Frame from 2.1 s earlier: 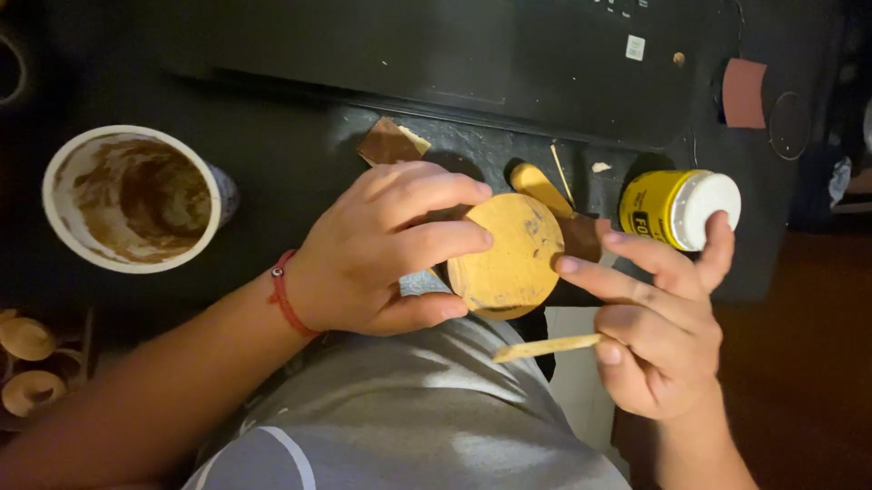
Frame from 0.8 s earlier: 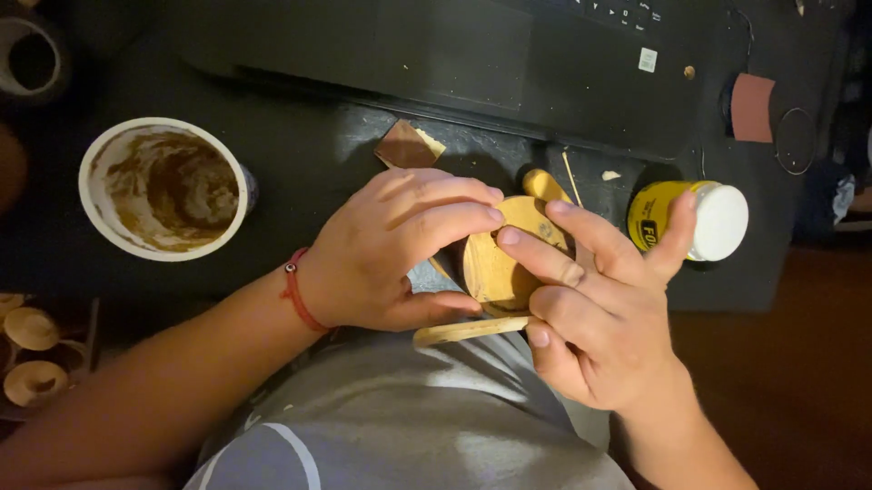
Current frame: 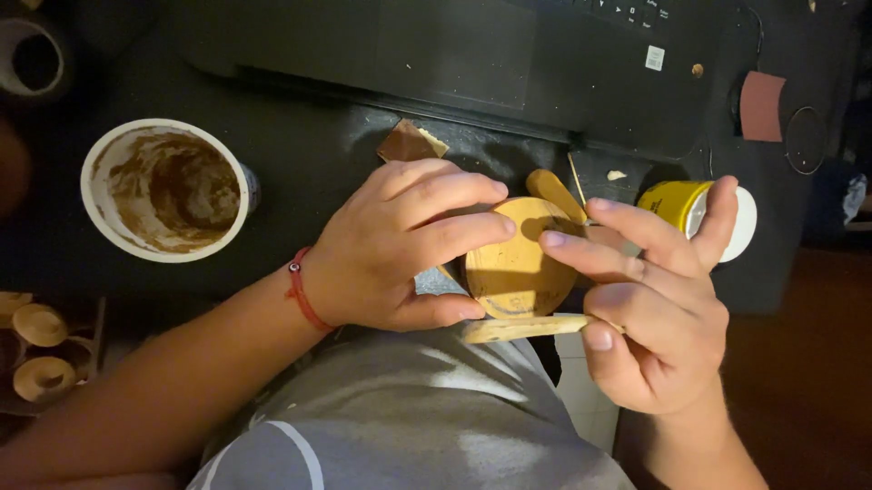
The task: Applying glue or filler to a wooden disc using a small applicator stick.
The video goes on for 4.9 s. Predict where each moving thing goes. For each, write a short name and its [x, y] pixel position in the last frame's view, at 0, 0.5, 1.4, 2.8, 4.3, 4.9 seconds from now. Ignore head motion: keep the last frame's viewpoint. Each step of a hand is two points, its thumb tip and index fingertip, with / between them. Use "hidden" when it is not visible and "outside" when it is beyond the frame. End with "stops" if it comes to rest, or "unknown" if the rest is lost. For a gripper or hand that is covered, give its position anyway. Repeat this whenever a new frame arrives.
flat wooden spatula: [529, 327] [571, 334] [529, 337] [488, 390] [633, 368] [687, 338]
left hand: [474, 317]/[508, 228] [486, 341]/[487, 239] [502, 308]/[516, 196] [500, 315]/[515, 190] [488, 342]/[499, 277] [534, 321]/[511, 307]
right hand: [597, 319]/[597, 329] [640, 329]/[630, 340] [600, 342]/[606, 342] [551, 391]/[566, 376] [690, 402]/[670, 368] [740, 381]/[716, 369]

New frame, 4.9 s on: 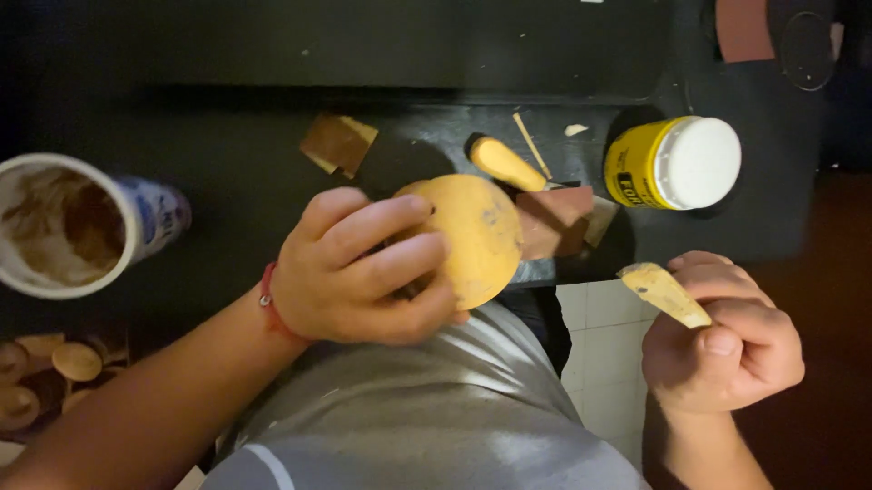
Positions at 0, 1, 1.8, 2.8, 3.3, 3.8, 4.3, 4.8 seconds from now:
flat wooden spatula: [669, 295] [781, 137] [779, 144] stops
yellow glue jar: [661, 165] [661, 165] [647, 459] outside [526, 348] [539, 366] [590, 381] [654, 361]
white jar lid: [700, 162] [700, 162] [697, 463] outside outside [550, 443] [555, 403] [571, 441]
left hand: [459, 302]/[437, 291] [388, 290]/[385, 290] outside outside outside outside/[658, 477] outside/[558, 452] outside
right hand: [720, 337]/[702, 326] [805, 178]/[826, 156] outside/[731, 297] [546, 390]/[457, 341] [575, 379]/[496, 340] [535, 457]/[561, 331] [528, 421]/[655, 465] [579, 430]/[807, 430]

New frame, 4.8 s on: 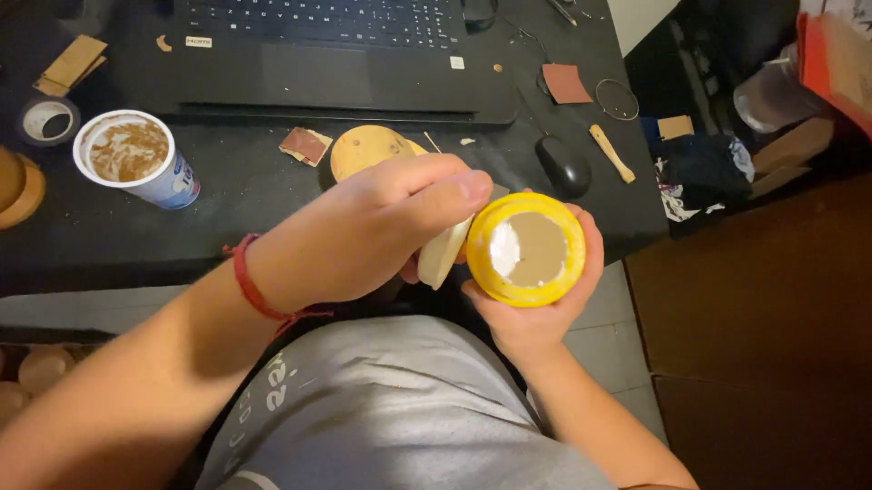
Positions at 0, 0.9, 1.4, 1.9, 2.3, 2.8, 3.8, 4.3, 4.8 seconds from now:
yellow glue jar: [525, 250] [484, 250] [486, 250] [305, 293] [290, 248] [307, 198] [332, 195] stops
white jar lid: [443, 248] [267, 171] [285, 183] [251, 161] stops
thin wooden toothpick: [432, 142] [432, 142] [432, 142] [432, 142] [432, 142] [432, 142] [282, 128] [280, 134] [286, 155]
left hand: [482, 181]/[436, 236] [289, 191]/[230, 131] [300, 201]/[260, 143] [319, 205]/[329, 208] [330, 269]/[277, 185] [325, 201]/[248, 127] [328, 194]/[250, 132] stops
right hand: [468, 282]/[584, 222] [460, 285]/[510, 186] [460, 283]/[492, 173] [367, 261]/[338, 146] [483, 148]/[476, 147] [458, 161]/[458, 159] [330, 153]/[321, 137] [319, 151]/[299, 132] [309, 154]/[300, 148]

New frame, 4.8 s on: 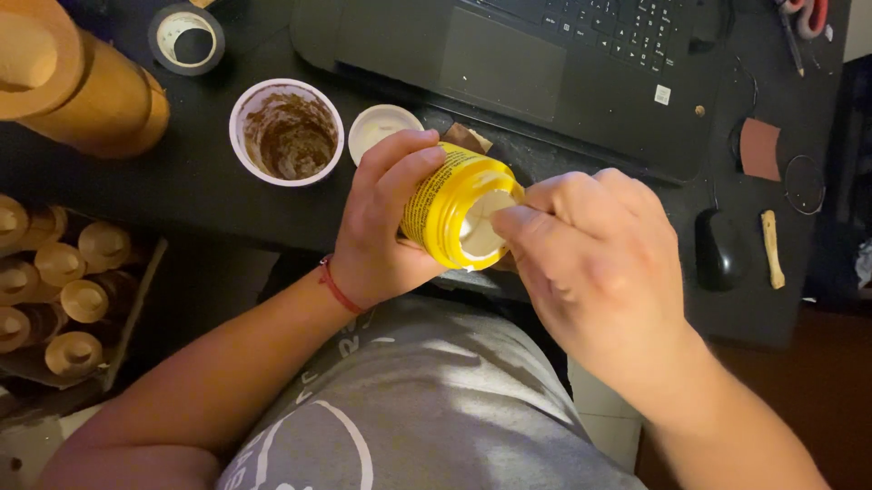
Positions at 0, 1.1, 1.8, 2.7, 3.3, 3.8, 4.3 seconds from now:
yellow glue jar: [462, 207] [449, 199] stops
thin wooden toothpick: [485, 220] [600, 204] [587, 200] [579, 202] stops
left hand: [485, 233]/[439, 158] [472, 221]/[419, 145] [472, 219]/[414, 138] [472, 218]/[414, 138] stops
right hand: [505, 219]/[500, 213] [642, 203]/[638, 213] [633, 195]/[636, 209] [618, 199]/[622, 204] stops

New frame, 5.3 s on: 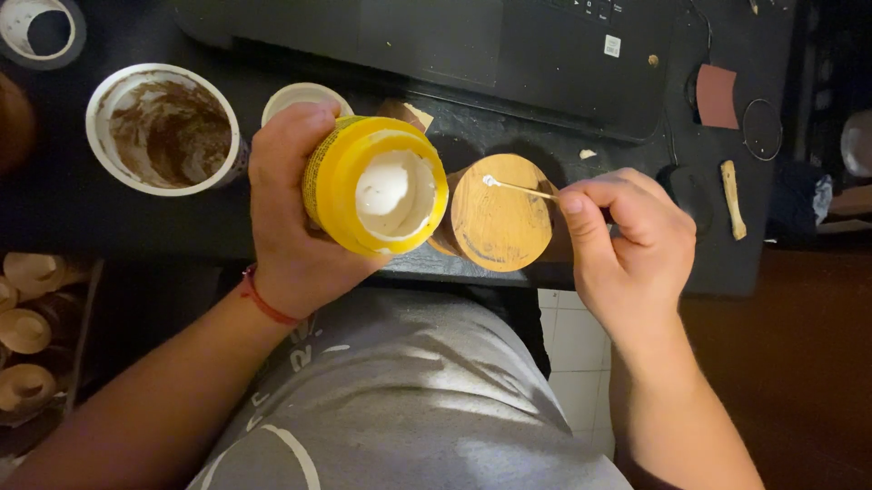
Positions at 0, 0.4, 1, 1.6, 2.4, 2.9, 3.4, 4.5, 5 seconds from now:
yellow glue jar: [376, 185] [375, 186] [375, 186] [376, 187] [377, 186] [378, 185] [378, 188] [393, 192] [379, 182]
thin wooden toothpick: [523, 189] [522, 189] [543, 241] [520, 254] [522, 257] [515, 261] [594, 244] [435, 212] [602, 210]
left hand: [409, 203]/[323, 124] [411, 204]/[323, 125] [409, 210]/[324, 126] [412, 206]/[325, 125] [412, 207]/[328, 125] [410, 221]/[326, 126] [410, 219]/[330, 129] [414, 205]/[344, 148] [397, 197]/[331, 132]
right hand: [569, 185]/[564, 209] [564, 186]/[561, 207] [579, 233]/[579, 246] [553, 254]/[561, 261] [563, 266]/[561, 272] [550, 278]/[542, 279] [618, 259]/[630, 247] [474, 220]/[478, 219] [636, 219]/[655, 210]

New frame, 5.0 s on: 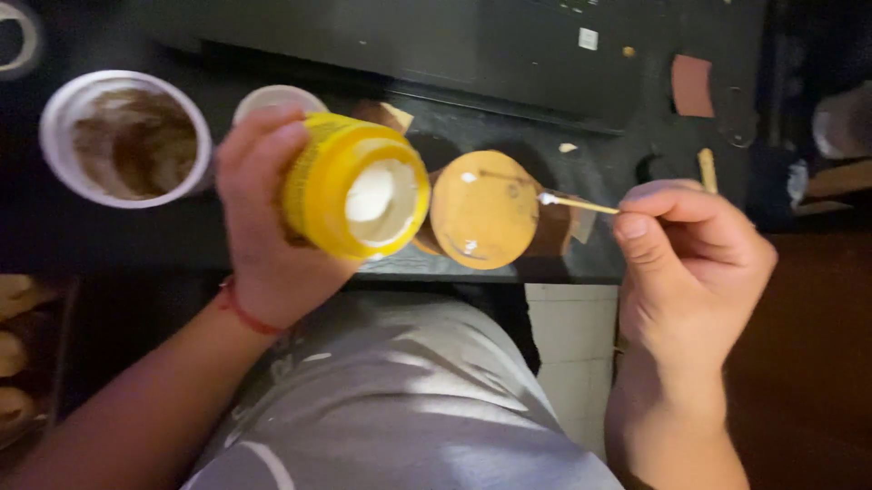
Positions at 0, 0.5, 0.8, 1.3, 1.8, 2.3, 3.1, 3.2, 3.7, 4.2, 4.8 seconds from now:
thin wooden toothpick: [580, 204] [549, 214] [549, 215] [545, 220] [547, 215] [542, 219] [547, 227] [546, 225] [494, 174] [501, 167] [502, 172]
right hand: [613, 212]/[632, 202] [580, 219]/[590, 215] [577, 220]/[584, 222] [578, 228]/[579, 230] [575, 222]/[575, 224] [573, 225]/[572, 227] [575, 230]/[572, 234] [577, 229]/[573, 232] [528, 171]/[524, 174] [534, 149]/[531, 155] [535, 157]/[529, 163]

